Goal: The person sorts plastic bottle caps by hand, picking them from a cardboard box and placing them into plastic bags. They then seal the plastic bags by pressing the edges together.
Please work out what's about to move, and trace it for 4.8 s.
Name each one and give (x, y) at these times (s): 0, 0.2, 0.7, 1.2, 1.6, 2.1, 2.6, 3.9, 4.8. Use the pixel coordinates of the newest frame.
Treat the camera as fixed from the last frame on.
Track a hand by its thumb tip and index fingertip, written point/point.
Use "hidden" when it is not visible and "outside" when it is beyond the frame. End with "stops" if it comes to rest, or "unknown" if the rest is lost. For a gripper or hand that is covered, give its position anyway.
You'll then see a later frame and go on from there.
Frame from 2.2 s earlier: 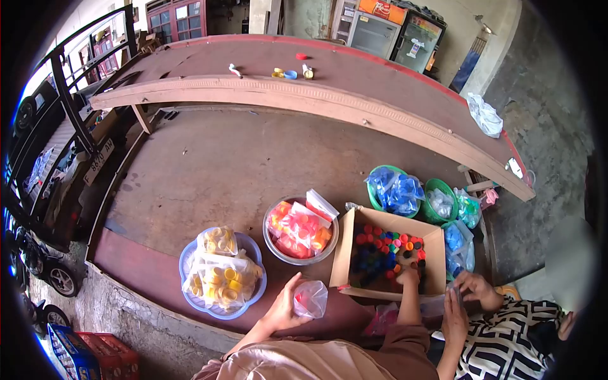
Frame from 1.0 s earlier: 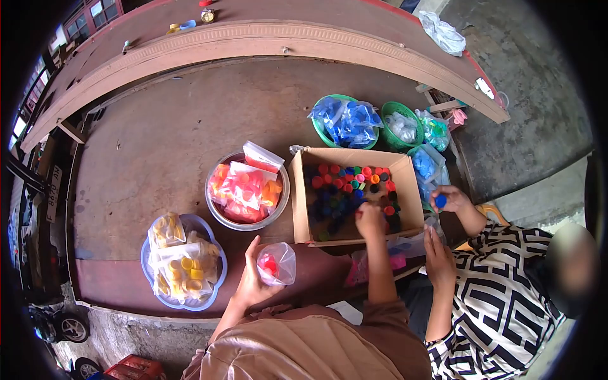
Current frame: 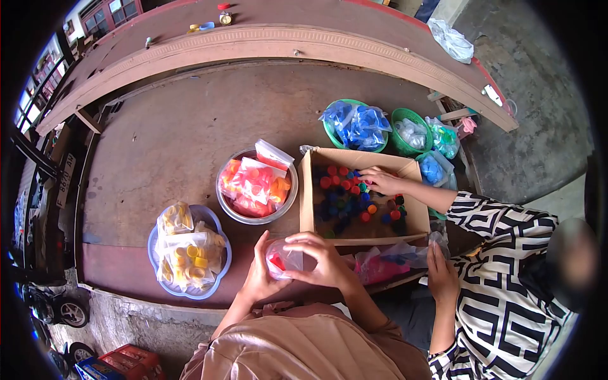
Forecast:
right hand: (291, 262)/(291, 244) (319, 216)/(322, 209) (330, 186)/(330, 180) (289, 260)/(285, 248) (367, 217)/(368, 215) (392, 209)/(399, 208) (351, 216)/(357, 204) (380, 218)/(385, 210) (294, 275)/(288, 249)

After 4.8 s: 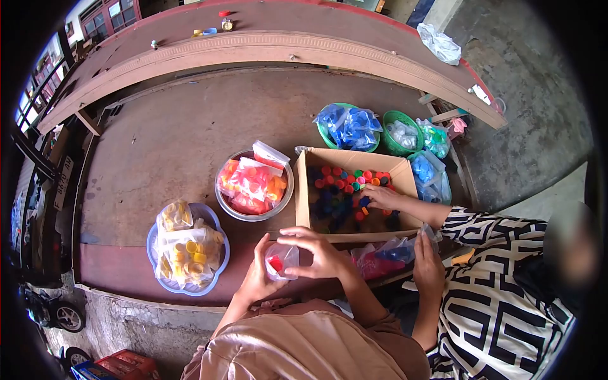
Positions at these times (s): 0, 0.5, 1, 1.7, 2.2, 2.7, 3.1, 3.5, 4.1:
left hand: (288, 280)/(266, 234) (285, 278)/(263, 233) (283, 278)/(257, 235) (286, 276)/(257, 234) (287, 278)/(260, 235) (287, 270)/(259, 229) (283, 272)/(253, 231) stops
right hand: (291, 264)/(285, 239) (351, 207)/(354, 198) (353, 207)/(355, 202) (286, 242)/(285, 233) (362, 195)/(368, 189) (334, 194)/(335, 193) (311, 204)/(308, 202) (341, 191)/(343, 185) (341, 178)/(345, 180)

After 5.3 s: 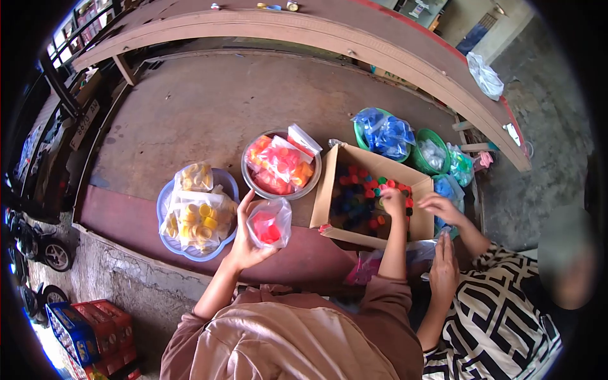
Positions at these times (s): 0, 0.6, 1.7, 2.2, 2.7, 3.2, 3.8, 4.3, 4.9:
clear plastic bag of red caps: (269, 224) (279, 234) (284, 238) (290, 242) (291, 240) (291, 240) (288, 233) stops
red bottle cap: hidden hidden (373, 204) (362, 217) (320, 224) hidden hidden hidden hidden
left hand: (283, 248)/(249, 191) (289, 255)/(263, 206) (290, 260)/(273, 207) (295, 263)/(280, 211) (297, 261)/(282, 210) (295, 260)/(281, 210) (293, 253)/(278, 205) (296, 253)/(281, 205) (297, 251)/(283, 202)
right hand: (380, 199)/(382, 194) (375, 223)/(378, 219) (384, 196)/(378, 200) (367, 212)/(359, 198) (336, 222)/(314, 202) (364, 202)/(364, 197) (353, 183)/(360, 176) (371, 174)/(371, 172) (354, 180)/(356, 176)

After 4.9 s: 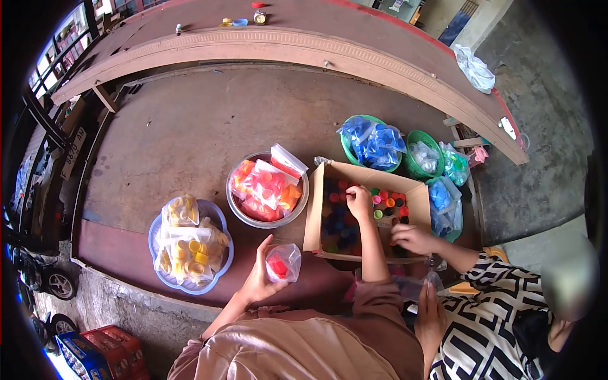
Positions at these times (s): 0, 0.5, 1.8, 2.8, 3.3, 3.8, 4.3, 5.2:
left hand: (289, 283)/(269, 236) (290, 280)/(269, 234) (291, 281)/(271, 235) (289, 282)/(269, 236) (291, 280)/(271, 235) (291, 280)/(272, 235) (292, 285)/(273, 239) (288, 272)/(264, 216)
right hand: (345, 197)/(346, 193) (325, 214)/(325, 211) (377, 186)/(367, 181) (389, 203)/(394, 198) (392, 195)/(389, 192) (356, 205)/(352, 201) (388, 204)/(384, 202) (299, 270)/(295, 258)

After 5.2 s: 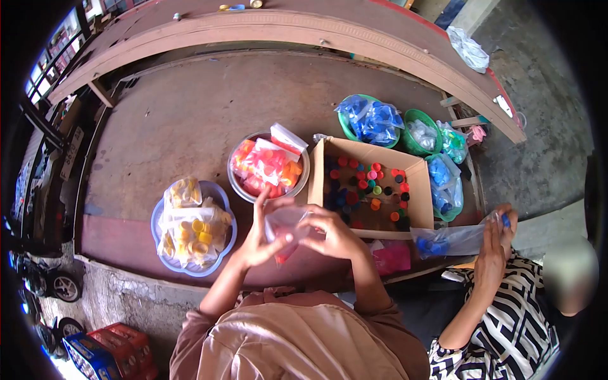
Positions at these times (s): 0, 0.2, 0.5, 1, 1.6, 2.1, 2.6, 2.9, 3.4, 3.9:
clear plastic bag of red caps: (286, 231) (294, 211) (299, 225) (294, 231) (272, 249) (288, 254) (292, 246) (285, 240) (272, 230) (267, 260)
red bottle cap: hidden hidden hidden hidden hidden hidden (393, 175) (381, 163) (325, 194) hidden
left hand: (293, 241)/(267, 186) (271, 215)/(264, 173) (288, 231)/(297, 216) (296, 251)/(302, 231) (280, 260)/(279, 251) (286, 258)/(284, 252) (291, 255)/(290, 241) (289, 252)/(285, 232) (281, 251)/(267, 210) (269, 277)/(269, 242)
right hand: (303, 240)/(299, 227) (307, 209)/(308, 202) (318, 185)/(320, 183) (305, 210)/(311, 203) (382, 187)/(382, 181) (390, 178)/(399, 169) (389, 175)/(397, 172) (381, 165)/(383, 158) (338, 206)/(323, 186) (279, 288)/(274, 268)

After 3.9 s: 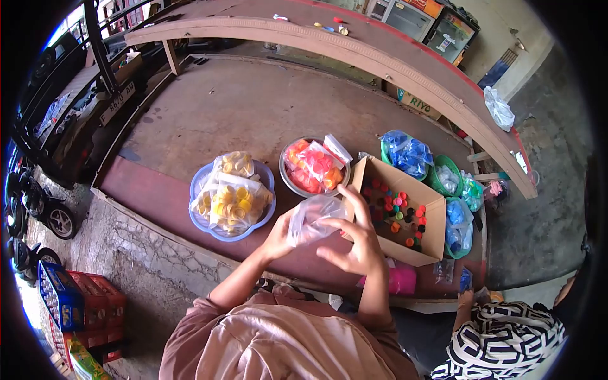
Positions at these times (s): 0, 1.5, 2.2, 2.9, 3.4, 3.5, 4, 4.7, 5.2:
clear plastic bag of red caps: (314, 220) (315, 239) (310, 234) (301, 237) (306, 248) (306, 242) (321, 234) (318, 236) (306, 228)
left hand: (315, 233)/(319, 209) (294, 250)/(296, 243) (281, 245)/(284, 236) (270, 253)/(274, 247) (275, 260)/(280, 250) (275, 256)/(281, 246) (285, 245)/(284, 237) (285, 239)/(281, 232) (296, 239)/(297, 220)
right hand: (325, 238)/(327, 219) (346, 238)/(358, 219) (351, 223)/(358, 212) (347, 217)/(353, 217) (332, 231)/(334, 217) (328, 232)/(334, 207) (356, 225)/(375, 205) (383, 228)/(399, 215) (308, 238)/(310, 236)

